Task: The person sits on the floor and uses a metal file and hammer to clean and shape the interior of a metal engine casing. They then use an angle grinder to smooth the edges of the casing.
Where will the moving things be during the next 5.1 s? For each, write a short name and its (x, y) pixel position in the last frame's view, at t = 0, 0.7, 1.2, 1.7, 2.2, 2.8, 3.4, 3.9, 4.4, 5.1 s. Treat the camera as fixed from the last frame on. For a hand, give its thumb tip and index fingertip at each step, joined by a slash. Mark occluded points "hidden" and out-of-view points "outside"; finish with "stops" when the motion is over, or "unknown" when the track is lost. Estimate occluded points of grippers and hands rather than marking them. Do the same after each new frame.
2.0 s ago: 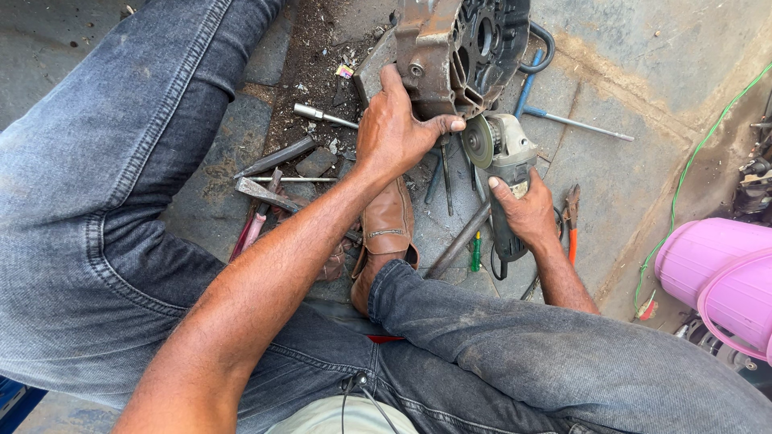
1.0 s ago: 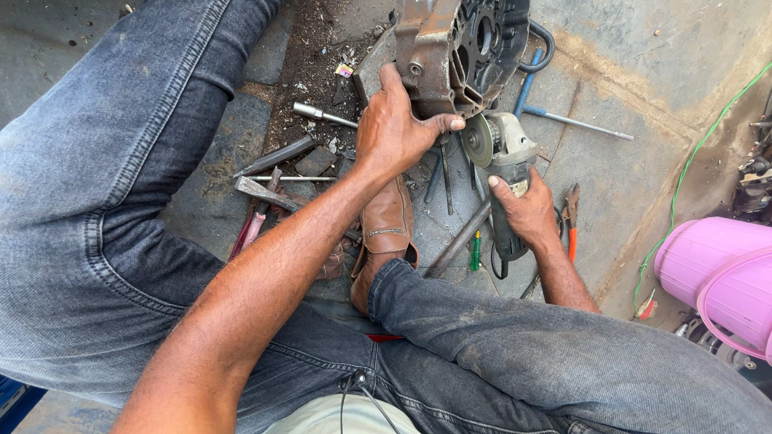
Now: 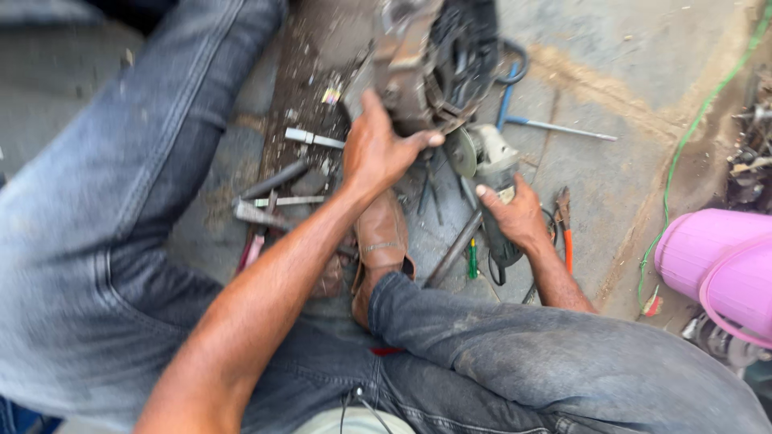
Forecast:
grey metal engine casing: (437, 63) (436, 61) (430, 60) (429, 56) (427, 57) (452, 55) (407, 59) (410, 61) (408, 60) (392, 87)
angle grinder: (497, 184) (508, 219) (514, 214) (516, 213) (513, 211) (513, 212) (513, 226) stops
left hand: (439, 136)/(379, 104) (403, 119)/(370, 97) (398, 110)/(365, 91) (394, 106)/(349, 88) (389, 106)/(334, 87) (411, 44)/(368, 20) outside outside outside outside
right hand: (482, 191)/(501, 175) (502, 222)/(503, 207) (512, 217)/(501, 206) (516, 215)/(504, 204) (512, 214)/(501, 205) (513, 212)/(502, 202) (514, 222)/(506, 220) (517, 222)/(501, 227) stops

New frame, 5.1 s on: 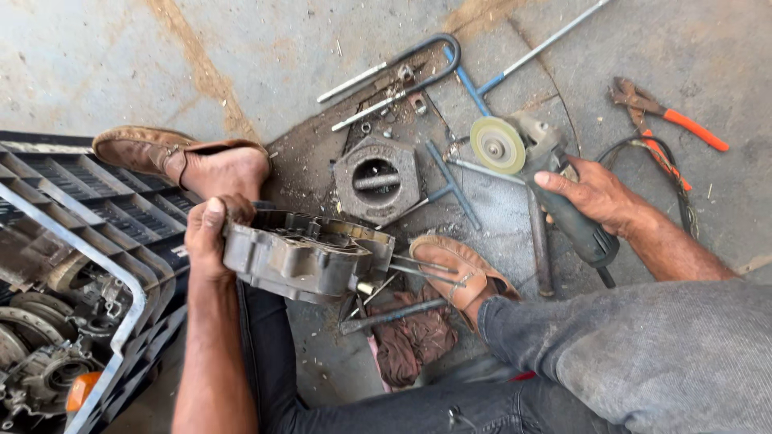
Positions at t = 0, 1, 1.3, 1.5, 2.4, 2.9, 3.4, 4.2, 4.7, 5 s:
grey metal engine casing: (308, 256) (291, 250) (285, 246) (282, 231) (325, 98) (314, 105) (311, 106) (373, 128) (367, 127) (358, 126)
angle grinder: (554, 181) (575, 174) (574, 167) (574, 165) (614, 141) (570, 158) (532, 195) (499, 217) (485, 231) (493, 220)
left hand: (211, 205)/(241, 224) (156, 260)/(199, 274) (153, 252)/(192, 267) (149, 228)/(190, 245) (285, 43)/(252, 30) (272, 165)/(251, 173) (283, 148)/(252, 142) (324, 150)/(307, 125) (311, 145)/(298, 129) (303, 148)/(289, 135)
right hand: (541, 177)/(542, 177) (567, 166)/(559, 167) (569, 162)/(560, 165) (572, 159)/(561, 163) (620, 128)/(601, 140) (568, 153)/(559, 158) (522, 198)/(523, 198) (490, 223)/(495, 214) (475, 236)/(480, 221) (481, 225)/(485, 211)

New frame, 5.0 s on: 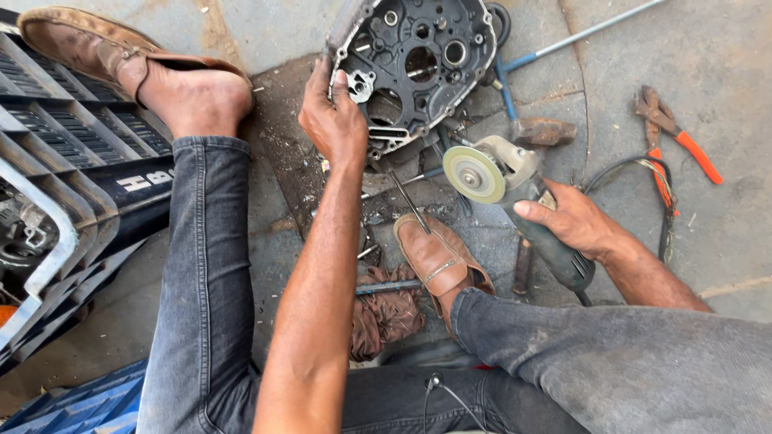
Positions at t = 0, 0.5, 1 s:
angle grinder: (527, 203) (542, 192) (542, 193)
left hand: (339, 76)/(325, 57) (332, 67)/(320, 56) (338, 87)/(330, 77)
right hand: (519, 205)/(516, 192) (535, 194)/(529, 188) (534, 194)/(529, 188)

